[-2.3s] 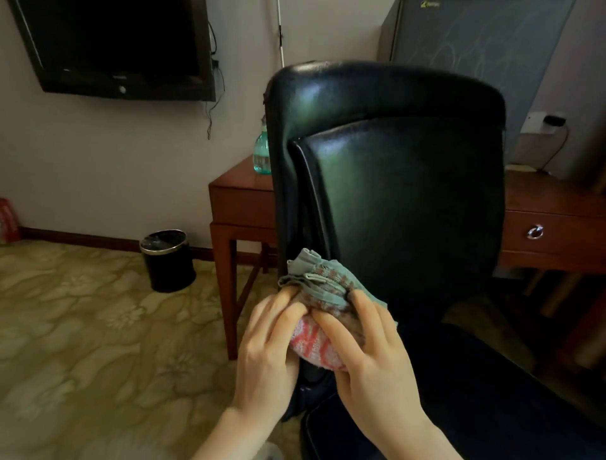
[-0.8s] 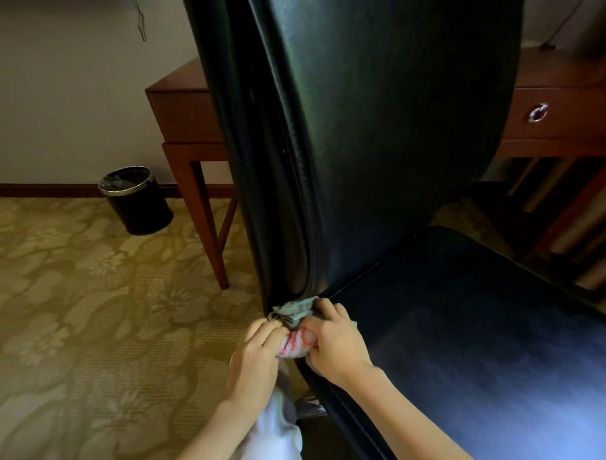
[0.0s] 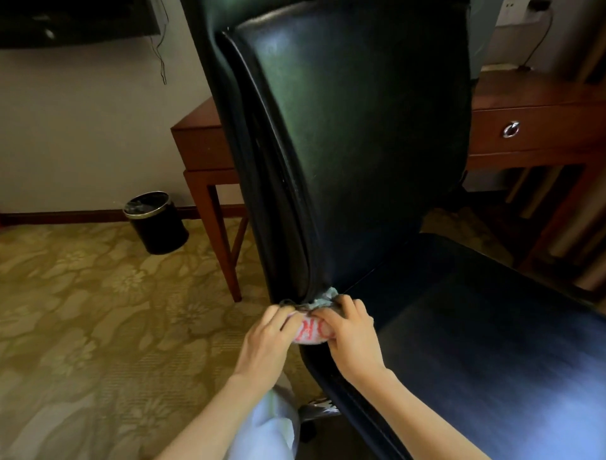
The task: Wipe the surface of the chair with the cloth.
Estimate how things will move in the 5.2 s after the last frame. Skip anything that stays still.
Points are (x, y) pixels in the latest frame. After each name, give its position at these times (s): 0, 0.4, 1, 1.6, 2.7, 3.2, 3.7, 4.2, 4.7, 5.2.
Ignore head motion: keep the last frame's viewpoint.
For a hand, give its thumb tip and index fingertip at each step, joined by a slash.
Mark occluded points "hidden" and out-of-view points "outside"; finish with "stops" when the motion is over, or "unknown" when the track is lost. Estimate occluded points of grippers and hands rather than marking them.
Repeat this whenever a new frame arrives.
grey-green and pink cloth: (313, 320) (348, 300) (275, 337) (269, 351) (301, 337) (298, 328) (313, 120) outside (221, 19) (378, 123)
left hand: (288, 337)/(301, 321) (329, 321)/(335, 317) (244, 351)/(260, 331) (253, 373)/(262, 355) unknown
right hand: (324, 335)/(313, 312) (360, 319)/(348, 292) (280, 368)/(273, 335) (277, 361)/(277, 337) (293, 349)/(291, 337) (306, 336)/(296, 331) (337, 145)/(314, 114) outside (269, 25)/outside (401, 156)/(380, 117)

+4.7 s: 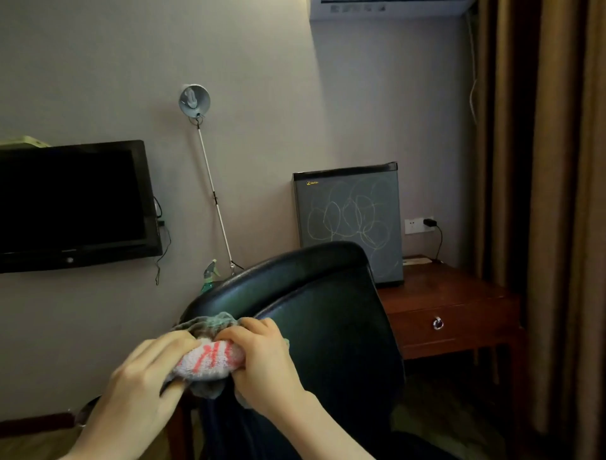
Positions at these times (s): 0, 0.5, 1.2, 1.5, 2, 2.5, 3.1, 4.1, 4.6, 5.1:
grey-green and pink cloth: (210, 353) (316, 394) (366, 270) (382, 301) (404, 372) (397, 436) (372, 386) (177, 340) (189, 399) outside
left hand: (176, 400)/(196, 353) (300, 404)/(309, 386) (348, 284)/(351, 265) (369, 305)/(370, 288) (392, 400)/(395, 373) (394, 443)/(383, 442) (356, 426)/(363, 398) (162, 362)/(161, 336) (181, 431)/(173, 409) outside
right hand: (239, 355)/(219, 333) (338, 414)/(320, 380) (370, 280)/(360, 261) (383, 308)/(374, 289) (405, 382)/(399, 362) (392, 443)/(385, 427) (382, 404)/(366, 375) (193, 331)/(171, 311) (200, 421)/(186, 387) outside

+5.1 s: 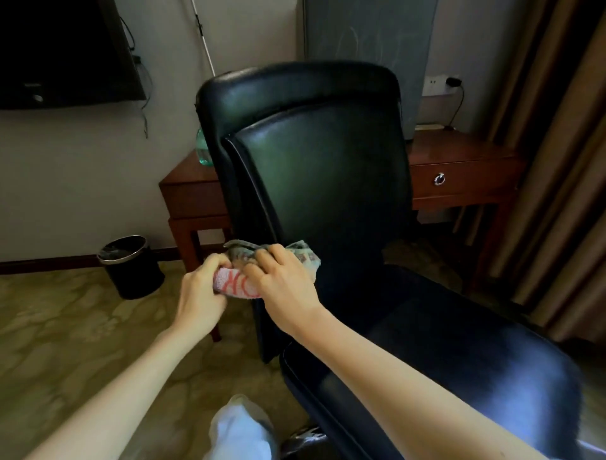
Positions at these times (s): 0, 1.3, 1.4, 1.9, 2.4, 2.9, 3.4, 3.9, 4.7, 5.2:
grey-green and pink cloth: (251, 271) (240, 241) (230, 235) (237, 248) (238, 291) (289, 423) outside outside hidden outside
black leather swivel chair: (341, 256) (341, 256) (341, 256) (341, 256) (324, 273) (371, 422) outside (471, 402) outside (517, 339)
left hand: (226, 290)/(234, 269) (222, 250)/(228, 233) (216, 242)/(218, 229) (227, 254)/(231, 242) (212, 310)/(224, 286) (272, 456)/(273, 418) outside outside unknown
right hand: (257, 285)/(250, 268) (248, 256)/(241, 232) (236, 247)/(228, 225) (245, 261)/(239, 243) (249, 314)/(239, 284) (326, 444)/(309, 404) outside outside unknown

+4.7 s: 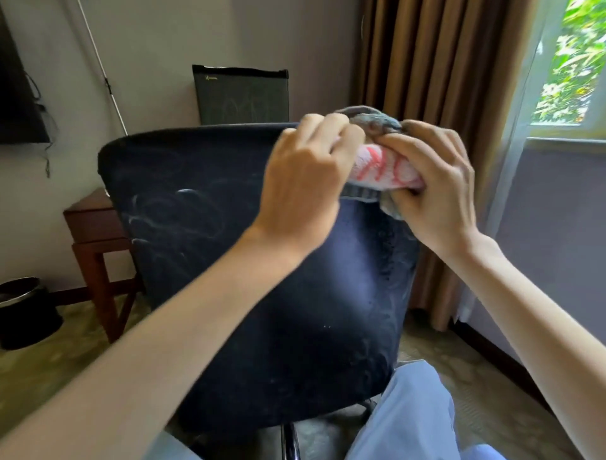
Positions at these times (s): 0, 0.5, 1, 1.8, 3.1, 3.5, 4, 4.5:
grey-green and pink cloth: (376, 159) (311, 279) (295, 287) (228, 323) (151, 264) (129, 246) (178, 353) (206, 197)
black leather swivel chair: (279, 280) (282, 255) stops
left hand: (333, 163)/(345, 148) (281, 280)/(294, 272) (267, 291)/(277, 284) (196, 332)/(208, 319) (137, 268)/(135, 250) (123, 246)/(116, 223) (169, 356)/(168, 339) (187, 206)/(179, 176)
right hand: (391, 179)/(387, 136) (334, 282)/(318, 263) (315, 290)/(300, 271) (245, 319)/(228, 315) (165, 269)/(154, 252) (143, 250)/(128, 233) (185, 360)/(178, 352) (236, 197)/(212, 179)

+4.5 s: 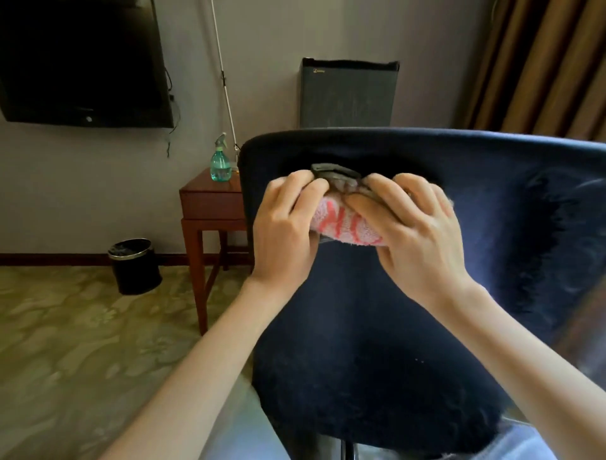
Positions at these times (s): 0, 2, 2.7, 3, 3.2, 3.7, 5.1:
grey-green and pink cloth: (345, 207) (520, 312) (561, 304) (525, 360) (560, 325) (591, 256) (476, 231)
left hand: (319, 212)/(319, 181) (521, 290)/(535, 293) (539, 287)/(547, 288) (506, 337)/(516, 342) (539, 309)/(549, 312) (566, 239)/(577, 242) (429, 222)/(456, 209)
right hand: (382, 211)/(358, 189) (543, 324)/(530, 311) (552, 310)/(560, 287) (526, 361)/(516, 346) (565, 331)/(563, 311) (585, 261)/(594, 239) (501, 238)/(493, 210)

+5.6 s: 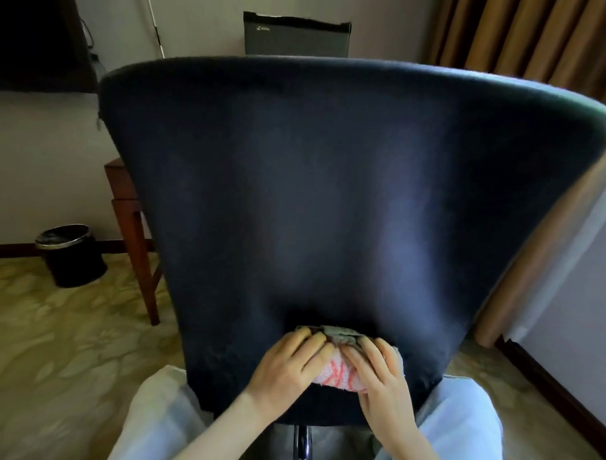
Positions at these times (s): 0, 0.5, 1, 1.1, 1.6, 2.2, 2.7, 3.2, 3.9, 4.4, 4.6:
grey-green and pink cloth: (341, 360) (333, 353) (294, 139) (300, 166) (315, 214) (309, 208) (297, 222) (269, 327) (191, 249) (213, 319) (225, 347)
left hand: (316, 348)/(330, 342) (309, 349)/(324, 340) (245, 149)/(257, 112) (253, 173)/(266, 141) (274, 207)/(290, 192) (268, 191)/(287, 186) (261, 216)/(280, 207) (243, 326)/(256, 317) (177, 251)/(175, 235) (198, 315)/(193, 303) (209, 346)/(209, 333)
right hand: (361, 362)/(349, 342) (362, 356)/(342, 335) (343, 143)/(319, 109) (350, 166)/(322, 138) (357, 212)/(335, 193) (353, 209)/(327, 191) (325, 230)/(313, 206) (293, 331)/(277, 314) (214, 243)/(195, 232) (233, 322)/(218, 312) (246, 349)/(227, 337)

